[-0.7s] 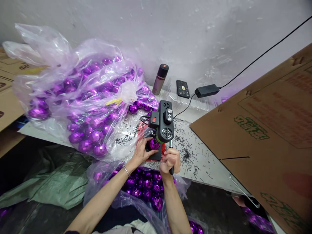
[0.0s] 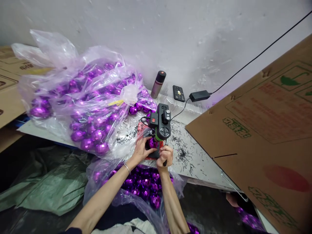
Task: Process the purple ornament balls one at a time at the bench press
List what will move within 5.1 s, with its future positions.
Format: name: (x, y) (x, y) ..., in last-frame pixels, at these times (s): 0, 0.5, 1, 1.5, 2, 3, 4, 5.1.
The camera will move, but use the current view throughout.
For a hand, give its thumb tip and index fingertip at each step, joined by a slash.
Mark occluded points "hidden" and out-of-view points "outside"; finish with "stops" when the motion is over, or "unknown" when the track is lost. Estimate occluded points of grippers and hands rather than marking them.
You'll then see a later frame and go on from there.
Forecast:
purple ornament ball: (152, 143) (145, 169) hidden hidden hidden hidden hidden hidden
purple ornament ball: (133, 110) (133, 110) (131, 117) (129, 127) (150, 142) (153, 143) stops
black bench press lever: (165, 155) (175, 154) (173, 155) (177, 152) (177, 152) (169, 156) (169, 156) (178, 150)
left hand: (155, 148)/(151, 139) (149, 182)/(147, 159) (134, 114)/(138, 106) (128, 125)/(130, 124) (152, 147)/(149, 137) (155, 149)/(153, 137) stops
right hand: (166, 154)/(160, 156) (176, 146)/(166, 153) (172, 148)/(165, 156) (176, 143)/(168, 152) (177, 142)/(169, 152) (170, 152)/(161, 155) (170, 153)/(162, 156) (178, 143)/(169, 152)

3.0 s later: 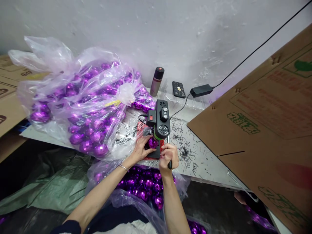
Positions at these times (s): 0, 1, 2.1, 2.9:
black bench press lever: (169, 156) (169, 155) (177, 152) (172, 156)
left hand: (156, 149)/(153, 136) (156, 149)/(153, 137) (156, 148)/(154, 136) (90, 126)/(68, 119)
right hand: (169, 152)/(160, 155) (169, 153)/(161, 156) (176, 142)/(167, 152) (171, 146)/(165, 151)

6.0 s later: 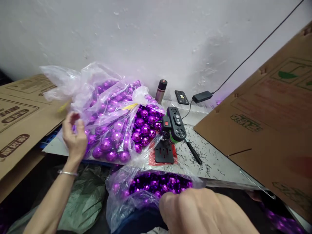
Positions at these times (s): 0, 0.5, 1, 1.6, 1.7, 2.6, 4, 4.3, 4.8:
purple ornament ball: hidden hidden hidden (149, 146) (154, 150) (164, 148) (166, 149) (165, 149) (162, 164)
black bench press lever: (194, 153) (194, 153) (194, 153) (194, 153) (194, 153) (194, 153) (186, 161) (182, 159) (197, 156)
left hand: (83, 120)/(76, 113) (143, 136)/(143, 131) (148, 134)/(146, 126) (146, 143)/(150, 142) (152, 147)/(154, 146) (166, 153)/(163, 144) (170, 155)/(165, 143) (169, 154)/(165, 143) (167, 172)/(161, 156)

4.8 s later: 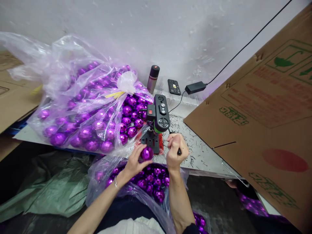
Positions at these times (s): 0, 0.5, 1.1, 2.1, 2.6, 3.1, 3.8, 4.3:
purple ornament ball: (132, 131) (132, 131) (131, 130) (132, 127) (144, 138) (150, 138) stops
black bench press lever: (177, 146) (174, 149) (173, 149) (174, 148) (173, 149) (172, 149) (169, 150) (164, 152)
left hand: (150, 161)/(146, 146) (137, 198)/(140, 172) (139, 131)/(134, 130) (130, 125)/(134, 126) (147, 139)/(142, 133) (154, 142)/(150, 133) stops
right hand: (176, 137)/(169, 148) (172, 142)/(165, 151) (171, 142)/(164, 151) (172, 141)/(165, 150) (171, 141)/(165, 150) (171, 143)/(165, 150) (169, 148)/(161, 153) (165, 151)/(158, 154)

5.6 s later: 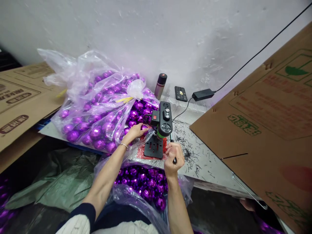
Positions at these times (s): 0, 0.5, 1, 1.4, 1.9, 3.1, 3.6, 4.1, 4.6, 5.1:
purple ornament ball: (144, 129) (143, 137) (155, 142) stops
black bench press lever: (174, 154) (179, 148) (179, 150) (175, 153) (171, 155) stops
left hand: (147, 129)/(144, 127) (143, 135)/(142, 132) (157, 147)/(154, 137) stops
right hand: (172, 148)/(165, 156) (179, 138)/(170, 150) (178, 141)/(170, 152) (174, 148)/(166, 155) (171, 154)/(162, 157) stops

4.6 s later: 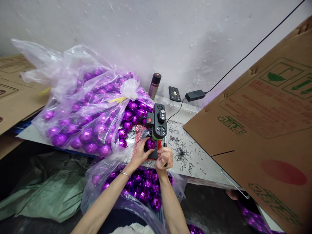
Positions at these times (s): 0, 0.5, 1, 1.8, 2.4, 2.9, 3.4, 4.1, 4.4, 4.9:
purple ornament ball: hidden hidden hidden hidden (136, 138) (148, 143) (151, 144) stops
black bench press lever: (165, 155) (165, 156) (175, 151) (170, 155) (173, 153) (172, 153) (170, 156) (166, 156) (166, 157) (176, 150)
left hand: (152, 148)/(150, 138) (153, 148)/(150, 138) (152, 148)/(147, 139) (132, 125)/(125, 124) (135, 138)/(136, 134) (151, 148)/(147, 137) (152, 149)/(149, 138) (153, 149)/(150, 138) stops
right hand: (165, 157)/(158, 159) (166, 155)/(159, 160) (174, 143)/(166, 154) (171, 147)/(163, 157) (171, 145)/(164, 155) (171, 146)/(164, 155) (168, 151)/(161, 158) (167, 156)/(159, 160) (167, 157)/(159, 160) (175, 142)/(167, 154)

